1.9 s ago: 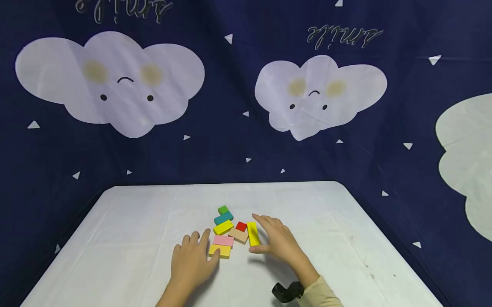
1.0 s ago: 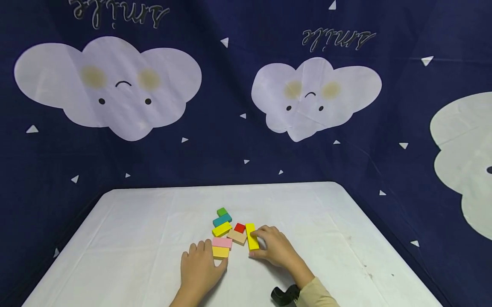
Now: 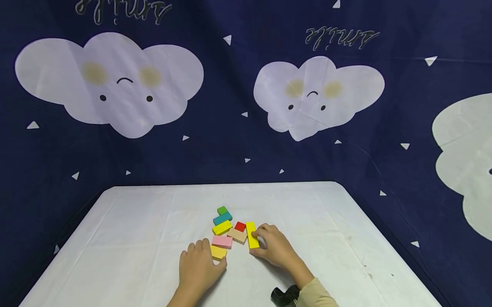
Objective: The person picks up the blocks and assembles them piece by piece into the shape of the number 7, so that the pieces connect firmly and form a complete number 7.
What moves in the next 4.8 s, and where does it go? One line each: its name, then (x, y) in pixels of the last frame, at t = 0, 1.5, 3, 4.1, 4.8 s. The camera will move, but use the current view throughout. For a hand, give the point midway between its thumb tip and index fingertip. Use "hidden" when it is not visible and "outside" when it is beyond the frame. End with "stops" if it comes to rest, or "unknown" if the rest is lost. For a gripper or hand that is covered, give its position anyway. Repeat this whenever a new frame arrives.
natural wood block: (238, 235) (235, 237) (245, 241) (266, 259) (266, 265)
right hand: (251, 244) (234, 242) (242, 244) (263, 263) (265, 267)

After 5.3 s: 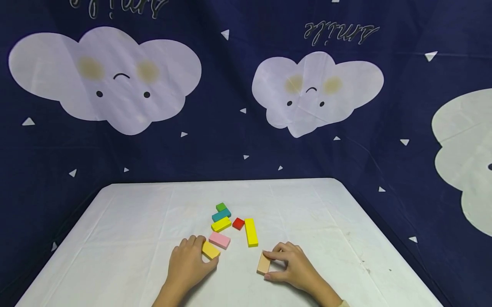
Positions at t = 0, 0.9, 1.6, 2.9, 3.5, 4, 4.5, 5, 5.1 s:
pale yellow block: (211, 250) (209, 250) (216, 243) (263, 233) (265, 240) (267, 243) stops
left hand: (212, 251) (211, 251) (219, 245) (265, 234) (266, 241) stops

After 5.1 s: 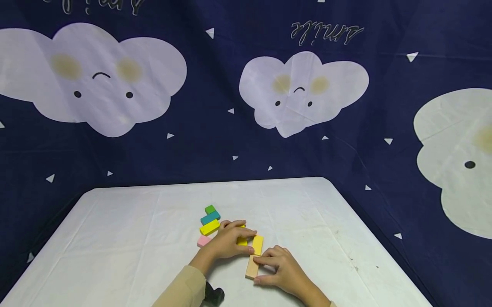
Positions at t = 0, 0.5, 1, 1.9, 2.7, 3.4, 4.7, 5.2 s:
pink block: (203, 241) (203, 241) (203, 241) (205, 245) (205, 245) (207, 236) (244, 220) (251, 220)
left hand: (256, 241) (236, 227) (214, 228) (209, 243) (208, 246) (210, 236) (245, 222) (252, 222)
right hand: (254, 270) (256, 259) stops

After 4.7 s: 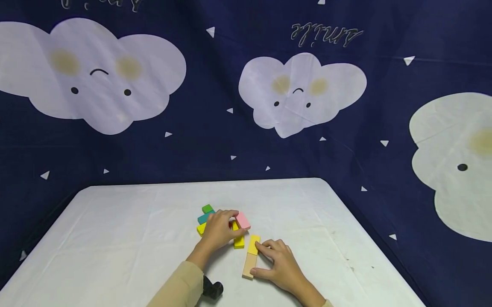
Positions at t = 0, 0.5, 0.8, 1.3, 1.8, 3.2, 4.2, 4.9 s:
pink block: (242, 220) (249, 221) (252, 224) (255, 226) stops
left hand: (243, 222) (250, 222) (252, 225) (253, 227) (256, 228) (246, 227) (239, 243) (251, 277)
right hand: (253, 258) (252, 258) (253, 258) (252, 258) (253, 258) (252, 254) (258, 244) (257, 227)

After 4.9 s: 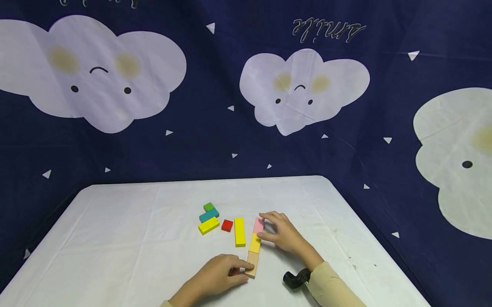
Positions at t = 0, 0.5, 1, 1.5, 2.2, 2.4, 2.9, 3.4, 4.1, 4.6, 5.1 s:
long bright yellow block: (240, 232) (240, 232) (238, 231) (250, 209) (260, 207) stops
right hand: (259, 225) (242, 230) (239, 231) (250, 211) (261, 205) stops

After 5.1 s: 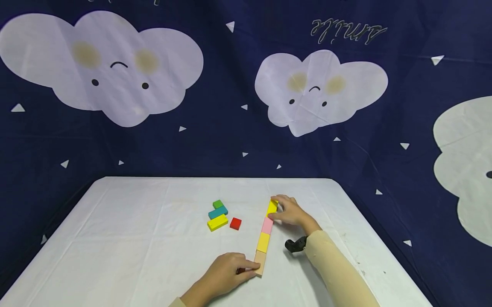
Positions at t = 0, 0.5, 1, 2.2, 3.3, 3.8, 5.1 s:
small red cube: (235, 223) (235, 223) (236, 223) (267, 195) (273, 195) stops
right hand: (270, 207) (245, 215) (236, 224) (267, 196) (275, 194) stops

